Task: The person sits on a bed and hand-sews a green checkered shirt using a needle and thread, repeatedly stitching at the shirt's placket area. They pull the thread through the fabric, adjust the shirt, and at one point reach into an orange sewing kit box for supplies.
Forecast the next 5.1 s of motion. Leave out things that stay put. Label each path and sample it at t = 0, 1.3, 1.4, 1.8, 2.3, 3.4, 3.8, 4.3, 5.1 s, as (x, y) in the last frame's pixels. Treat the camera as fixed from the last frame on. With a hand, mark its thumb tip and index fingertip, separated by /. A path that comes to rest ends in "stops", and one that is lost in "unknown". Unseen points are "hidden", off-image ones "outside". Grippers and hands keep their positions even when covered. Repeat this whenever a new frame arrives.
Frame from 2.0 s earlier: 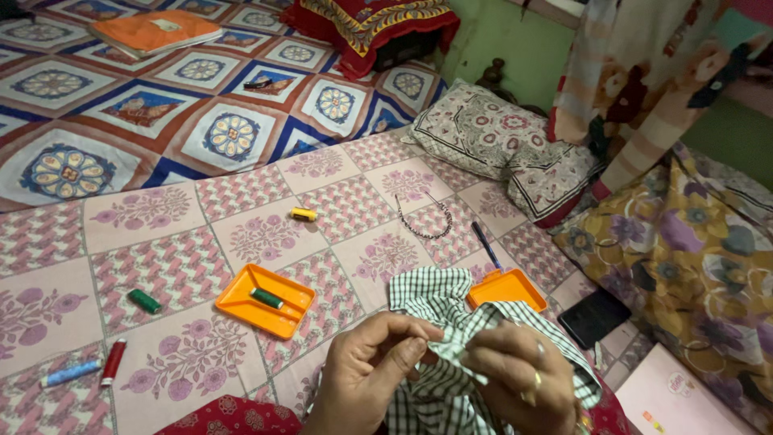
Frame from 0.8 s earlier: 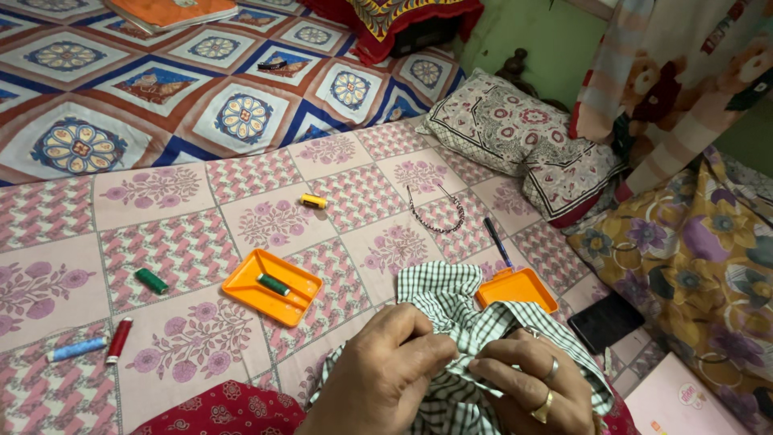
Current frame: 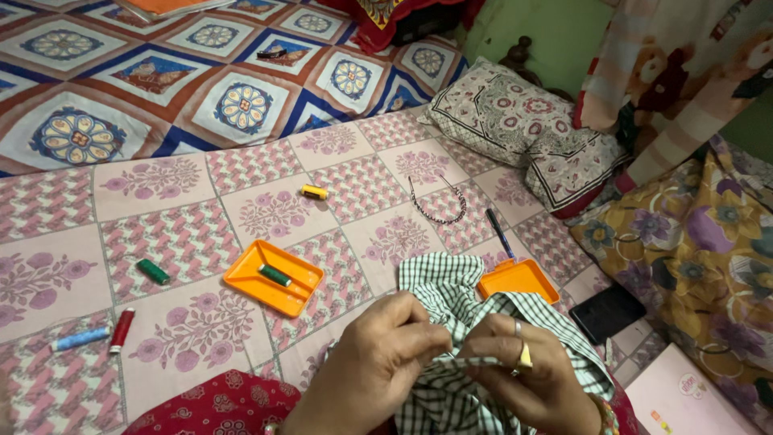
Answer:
green checkered shirt: (471, 329) (471, 329) (473, 328) (478, 326) (483, 324) (470, 327) (475, 329) (477, 358) (503, 402)
sewing needle with thread: (452, 347) (436, 344) (436, 342) (424, 339) (427, 345) (426, 322) (430, 327) (430, 367) (422, 386)
left hand: (430, 355)/(445, 339) (427, 348)/(436, 344) (423, 349)/(432, 343) (416, 347)/(424, 338) (419, 352)/(424, 344) (414, 320)/(424, 319) (425, 324)/(428, 324) (425, 372)/(427, 369) (415, 400)/(418, 387)
right hand: (465, 371)/(462, 353) (457, 356)/(448, 353) (453, 353)/(449, 356) (446, 346)/(440, 350) (442, 350)/(442, 352) (466, 338)/(464, 309) (468, 347)/(458, 322) (473, 397)/(472, 390) (461, 397)/(452, 404)

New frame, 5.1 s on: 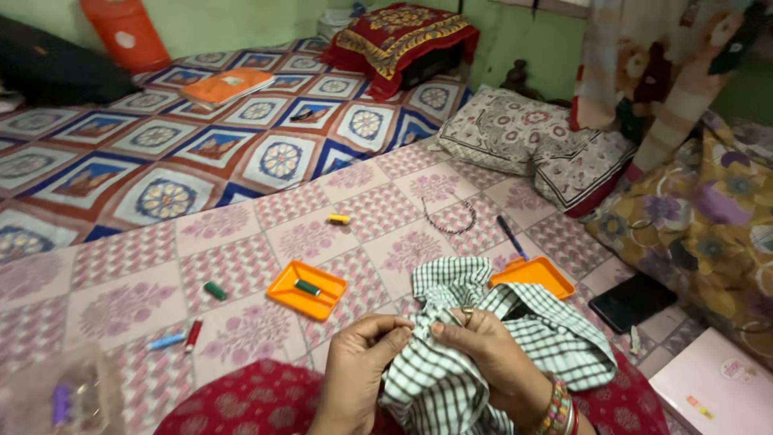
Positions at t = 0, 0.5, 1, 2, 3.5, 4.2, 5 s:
green checkered shirt: (471, 329) (460, 301) stops
left hand: (406, 336)/(409, 328) (418, 331)/(425, 323) (414, 336)/(419, 326) (415, 334)/(420, 324) (409, 334)/(412, 324) (406, 338)/(409, 325) (406, 341)/(410, 331)
right hand: (437, 327)/(430, 333) (444, 313)/(447, 320) (438, 316)/(433, 324) (436, 334)/(445, 313) (429, 339)/(425, 323) (430, 346)/(429, 330) (426, 349)/(420, 330)

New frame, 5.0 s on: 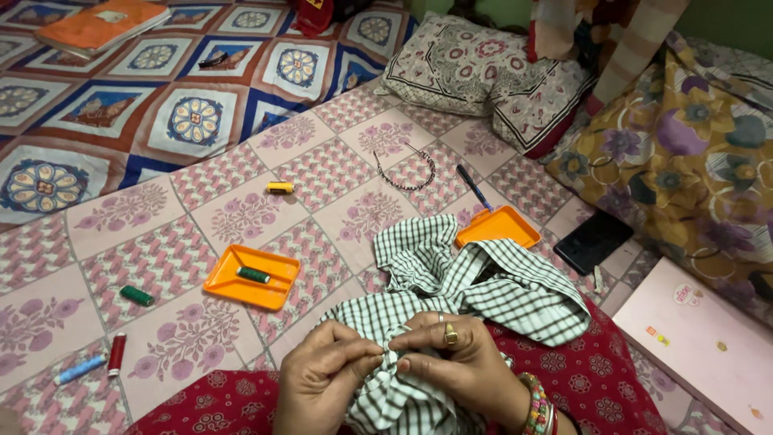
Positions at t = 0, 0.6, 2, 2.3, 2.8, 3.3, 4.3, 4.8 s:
green checkered shirt: (431, 304) (434, 303) (432, 311) (431, 309) (431, 309) (432, 307) (445, 324) (443, 327)
sewing needle with thread: (384, 352) (381, 351) (383, 350) (384, 354) (379, 354) (386, 355) (398, 357) (338, 334)
left hand: (378, 360)/(381, 349) (375, 360)/(378, 351) (376, 359)/(381, 353) (378, 363)/(381, 354) (374, 371)/(380, 358) (378, 367)/(380, 357) (389, 365)/(391, 358) (324, 338)/(332, 333)
right hand: (402, 367)/(393, 347) (401, 362)/(389, 349) (401, 362)/(395, 354) (404, 363)/(396, 354) (407, 359)/(401, 352) (404, 366)/(397, 356) (412, 361)/(401, 336) (415, 345)/(408, 318)

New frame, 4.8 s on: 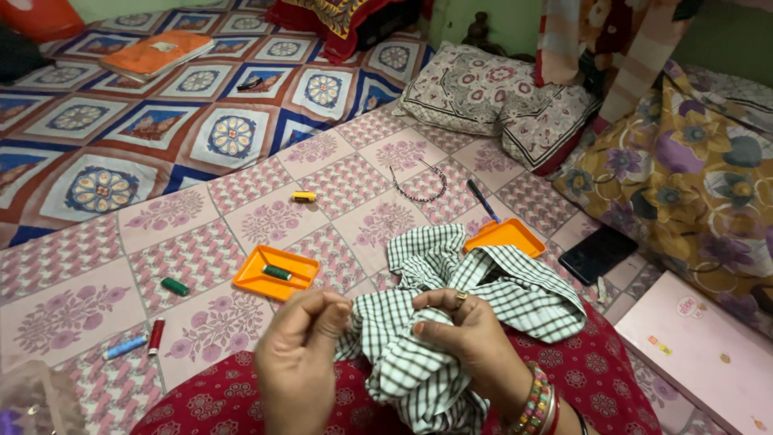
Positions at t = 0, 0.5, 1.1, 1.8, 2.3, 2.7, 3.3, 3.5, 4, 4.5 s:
sewing needle with thread: (351, 306) (370, 316) (389, 328) (396, 323) (396, 326) (394, 325) (393, 326) (393, 326) (395, 339) (394, 339)
right hand: (418, 326)/(413, 304) (421, 326)/(415, 305) (419, 332)/(412, 301) (415, 338)/(409, 305) (415, 339)/(407, 306) (414, 340)/(406, 308) (413, 343)/(403, 311) (412, 348)/(401, 317) (414, 351)/(398, 324) (414, 335)/(401, 314)

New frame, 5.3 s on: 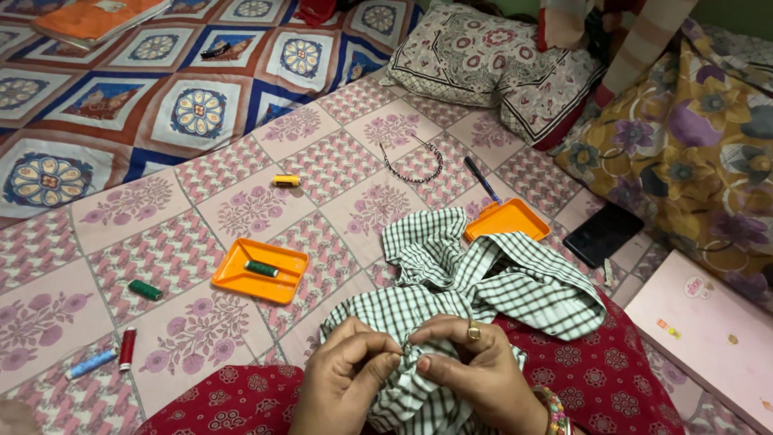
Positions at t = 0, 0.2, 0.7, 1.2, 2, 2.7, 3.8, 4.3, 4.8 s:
green checkered shirt: (443, 302) (438, 300) (436, 303) (438, 303) (437, 310) (437, 314) (456, 323) (462, 330) (456, 320)
sewing needle with thread: (402, 354) (401, 354) (404, 359) (390, 352) (397, 367) (403, 369) (433, 373) (434, 380) (358, 304)
left hand: (392, 355)/(396, 353) (392, 359)/(394, 354) (394, 363)/(396, 357) (379, 358)/(383, 349) (386, 379)/(390, 366) (390, 385)/(397, 367) (418, 393)/(433, 372) (429, 393)/(426, 379) (335, 319)/(344, 308)
right hand: (424, 366)/(416, 343) (422, 368)/(415, 347) (422, 366)/(414, 354) (423, 372)/(415, 354) (428, 375)/(423, 352) (422, 374)/(412, 349) (427, 368)/(417, 341) (430, 365)/(426, 334) (421, 341)/(418, 314)

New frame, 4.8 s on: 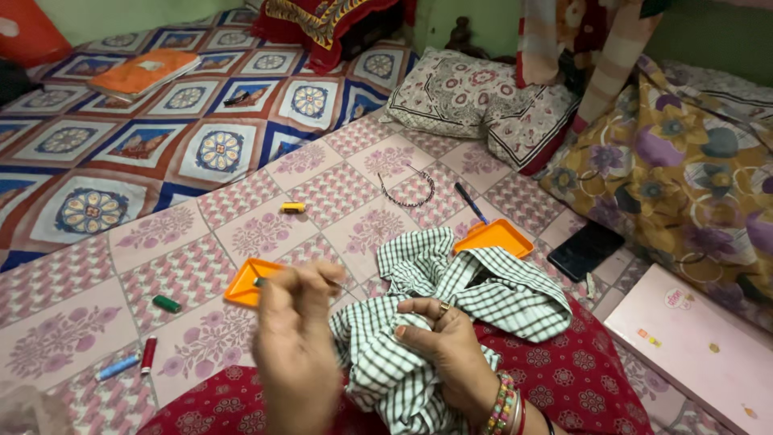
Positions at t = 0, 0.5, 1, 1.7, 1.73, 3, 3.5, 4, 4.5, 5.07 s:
green checkered shirt: (432, 314) (430, 318) (428, 316) (438, 283) (438, 282) (429, 275) (430, 279) stops
sewing needle with thread: (338, 279) hidden hidden (385, 260) (385, 261) (387, 265) (315, 234) (272, 225) (222, 213) (389, 259)
left hand: (320, 288)/(328, 283) (28, 379)/(0, 344) (38, 350)/(27, 315) (377, 259)/(377, 249) (378, 262)/(378, 253) (381, 269)/(382, 265) (301, 236)/(306, 234) (144, 250)/(152, 240) (210, 212)/(212, 215) (385, 265)/(384, 259)
right hand: (401, 331)/(400, 310) (414, 295)/(417, 278) (416, 283)/(419, 270) (407, 256)/(408, 249) (407, 257)/(408, 250) (399, 265)/(399, 262) stops

